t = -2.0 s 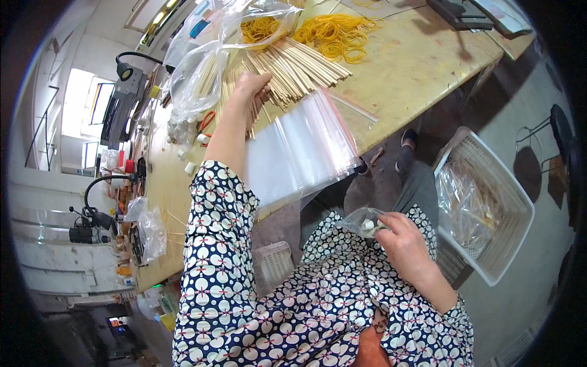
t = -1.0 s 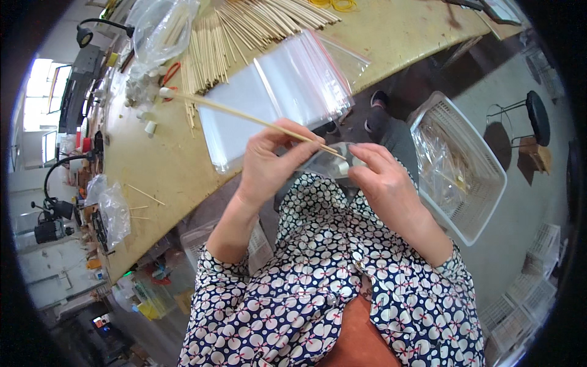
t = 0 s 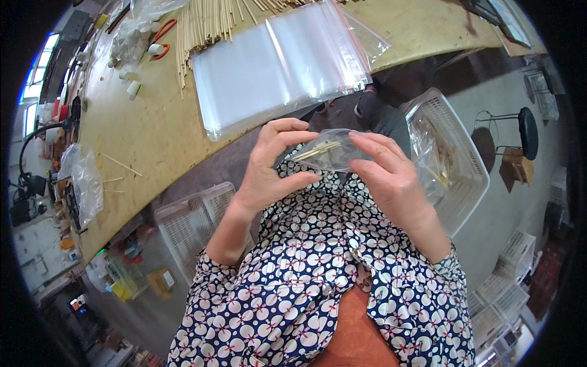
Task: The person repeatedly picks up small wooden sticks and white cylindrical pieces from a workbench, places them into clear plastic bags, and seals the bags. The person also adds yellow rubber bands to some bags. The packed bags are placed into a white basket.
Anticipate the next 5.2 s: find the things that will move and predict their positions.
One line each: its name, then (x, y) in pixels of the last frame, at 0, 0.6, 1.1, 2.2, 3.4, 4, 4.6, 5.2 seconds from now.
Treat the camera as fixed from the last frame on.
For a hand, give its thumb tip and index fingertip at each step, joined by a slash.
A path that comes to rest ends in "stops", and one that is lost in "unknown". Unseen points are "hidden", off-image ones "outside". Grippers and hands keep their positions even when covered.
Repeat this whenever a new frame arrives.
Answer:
clear zip bag: (328, 151) (342, 144) (349, 145) (342, 146) (359, 160) (356, 165) (353, 163) (345, 171)
long thin wooden skewers: (317, 150) (339, 146) (344, 148) (338, 145) hidden hidden hidden hidden
thick wooden stick: hidden hidden outside (323, 154) (366, 157) (366, 162) (361, 158) (336, 171)
small bunch of yellow rubber bands: hidden hidden hidden hidden outside outside (387, 94) (356, 134)
left hand: (318, 173)/(316, 140) (308, 161)/(310, 145) outside (288, 159)/(282, 152) outside outside (365, 66)/(377, 73) (339, 120)/(358, 127)
right hand: (362, 173)/(358, 162) (370, 170)/(371, 161) (372, 168)/(372, 161) (370, 169)/(369, 160) (375, 178)/(372, 169) (372, 181)/(370, 170) (368, 175)/(369, 169) (361, 181)/(360, 175)

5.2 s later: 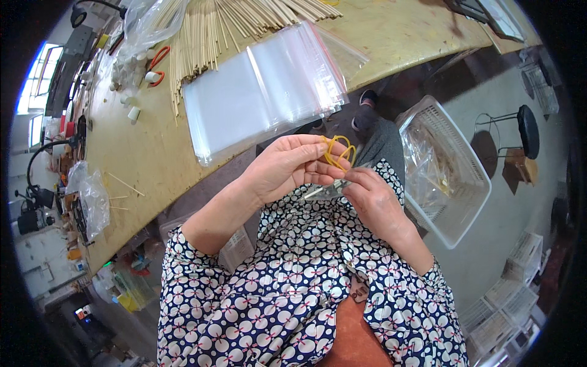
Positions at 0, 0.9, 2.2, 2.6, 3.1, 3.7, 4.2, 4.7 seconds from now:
clear zip bag: (334, 188) (342, 171) (326, 171) (324, 172) (321, 179) (331, 179) (324, 184) (318, 176)
thick wooden stick: (326, 188) hidden (327, 175) (322, 176) (318, 173) (334, 181) (328, 180) (313, 177)
small bunch of yellow rubber bands: (339, 153) (330, 172) hidden hidden hidden hidden hidden hidden
left hand: (321, 140)/(341, 145) (318, 169)/(329, 166) (294, 180)/(292, 178) (294, 176)/(291, 176) (302, 186)/(305, 175) (301, 192)/(303, 185) (314, 184)/(320, 170) (291, 185)/(292, 177)
right hand: (350, 197)/(349, 192) (350, 192)/(351, 187) (353, 186)/(351, 180) (352, 179)/(351, 173) (338, 200)/(339, 191) (316, 208)/(315, 201) (343, 197)/(340, 188) (347, 191)/(345, 185)

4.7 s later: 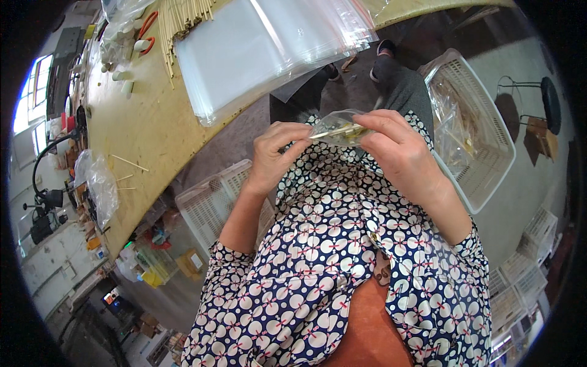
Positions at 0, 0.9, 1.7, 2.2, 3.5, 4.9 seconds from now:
clear zip bag: (338, 130) (359, 130) (355, 131) (429, 109) (459, 127) (459, 127)
clear zip bag: hidden hidden hidden (269, 31) (273, 31) (360, 119)
left hand: (307, 141)/(308, 133) (347, 130)/(350, 117) (357, 120)/(358, 113) (338, 117)/(341, 117) (292, 5)/(276, 4) (353, 133)/(352, 131)
right hand: (372, 148)/(370, 141) (375, 118)/(368, 113) (374, 120)/(375, 115) (488, 110)/(481, 107) (412, 102)/(405, 95) (356, 127)/(358, 142)

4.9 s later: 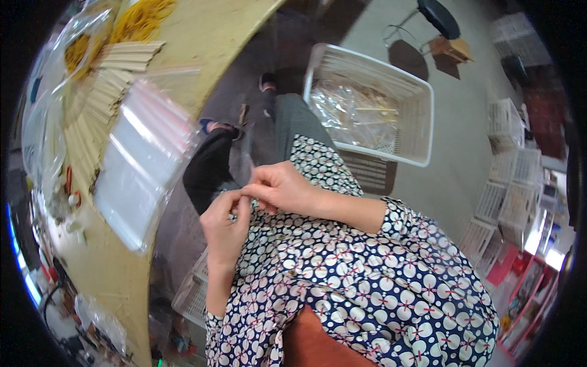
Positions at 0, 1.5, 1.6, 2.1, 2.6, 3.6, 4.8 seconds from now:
clear zip bag: (240, 182) (242, 221) (244, 216) (212, 210) (202, 214) (228, 194) (241, 190)
white cylindrical piece: (81, 237) (78, 242) (79, 233) hidden hidden (235, 195) hidden
white cylindrical piece: (72, 199) (72, 199) (72, 199) (72, 208) (181, 222) (243, 187) hidden
short thin wooden sticks: hidden hidden hidden hidden hidden (86, 223) (242, 189)
left hand: (245, 195)/(244, 193) (80, 229)/(76, 227) (85, 221)/(82, 217) (75, 198)/(73, 199) (193, 223)/(178, 205) (67, 209)/(70, 207) (99, 95)/(99, 112)
right hand: (243, 189)/(254, 198) (275, 198)/(262, 201) (277, 196)/(264, 197) (249, 198)/(236, 198) (236, 215)/(227, 212) (263, 195)/(260, 192) (276, 197)/(273, 191)

